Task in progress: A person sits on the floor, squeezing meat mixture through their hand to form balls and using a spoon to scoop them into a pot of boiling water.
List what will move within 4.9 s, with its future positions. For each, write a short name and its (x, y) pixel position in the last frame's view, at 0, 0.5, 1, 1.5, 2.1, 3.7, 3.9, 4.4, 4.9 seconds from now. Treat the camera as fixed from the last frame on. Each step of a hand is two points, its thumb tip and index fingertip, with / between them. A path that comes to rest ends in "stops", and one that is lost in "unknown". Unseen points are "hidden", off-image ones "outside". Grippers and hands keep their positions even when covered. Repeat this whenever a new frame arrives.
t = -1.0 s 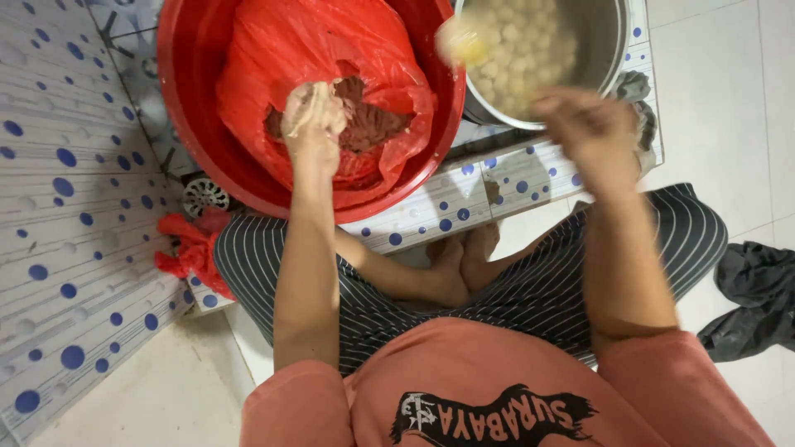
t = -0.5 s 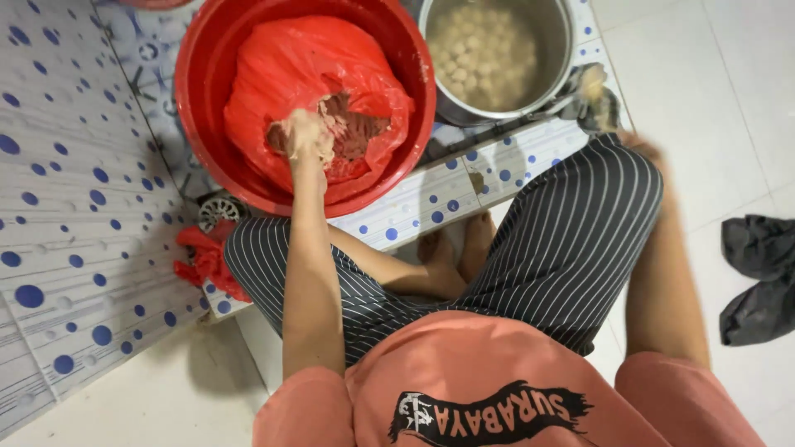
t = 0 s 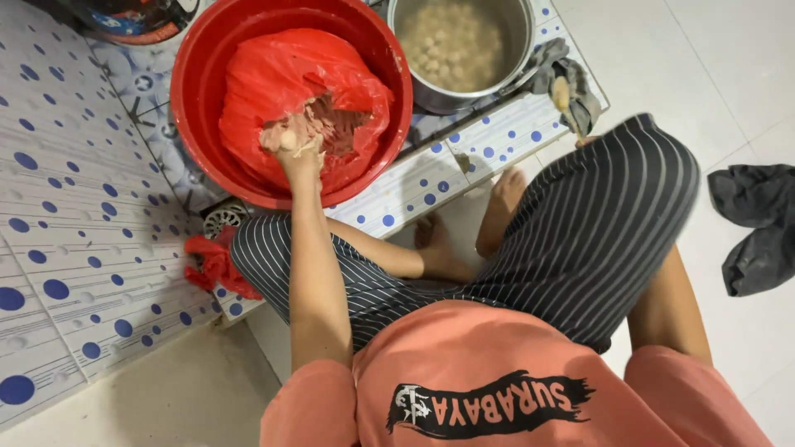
yellow spoon: (568, 109) (458, 142) (309, 62) (319, 63) (309, 86) (433, 36) (432, 34) (438, 35) (442, 39)
large red plastic bag: (308, 87) (308, 87) (308, 87) (308, 87) (308, 87) (308, 87) (308, 87) (301, 100) (308, 107)
handful of meat mixture: (294, 134) (297, 156) (293, 111) (294, 112) (307, 122) hidden hidden hidden hidden
left hand: (320, 131)/(304, 126) (314, 144)/(294, 141) (313, 94)/(301, 95) (325, 92)/(307, 100) (331, 100)/(322, 106) (330, 162)/(326, 163) (315, 134)/(315, 154) (279, 119)/(284, 126) (228, 88)/(243, 82)
right hand: (579, 166)/(569, 165) (496, 157)/(488, 159) (356, 70)/(345, 68) (364, 74)/(353, 73) (360, 94)/(348, 91) (456, 46)/(452, 45) (456, 45)/(452, 47) (459, 47)/(455, 51) (465, 51)/(460, 53)

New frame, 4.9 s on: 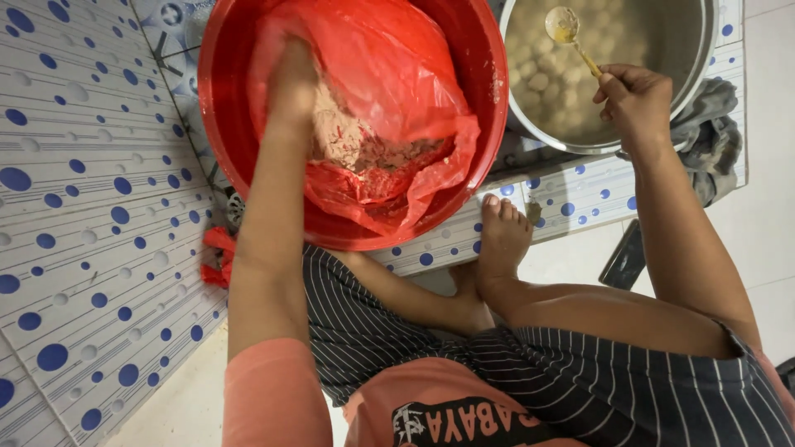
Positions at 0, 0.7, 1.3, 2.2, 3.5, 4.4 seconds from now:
yellow spoon: (576, 46) (405, 151) (441, 115) (465, 118) (556, 60) (553, 56)
handful of meat mixture: hidden (335, 99) (342, 86) (358, 116) (360, 129) (371, 132)
left hand: (272, 50)/(292, 40) (320, 38)/(301, 33) (347, 122)/(363, 79) (378, 151)/(377, 134) (382, 124)/(360, 107) (388, 117)/(386, 115)
right hand: (603, 74)/(594, 73) (458, 159)/(430, 144) (496, 132)/(475, 121) (517, 131)/(509, 126) (586, 88)/(579, 80) (588, 86)/(580, 80)

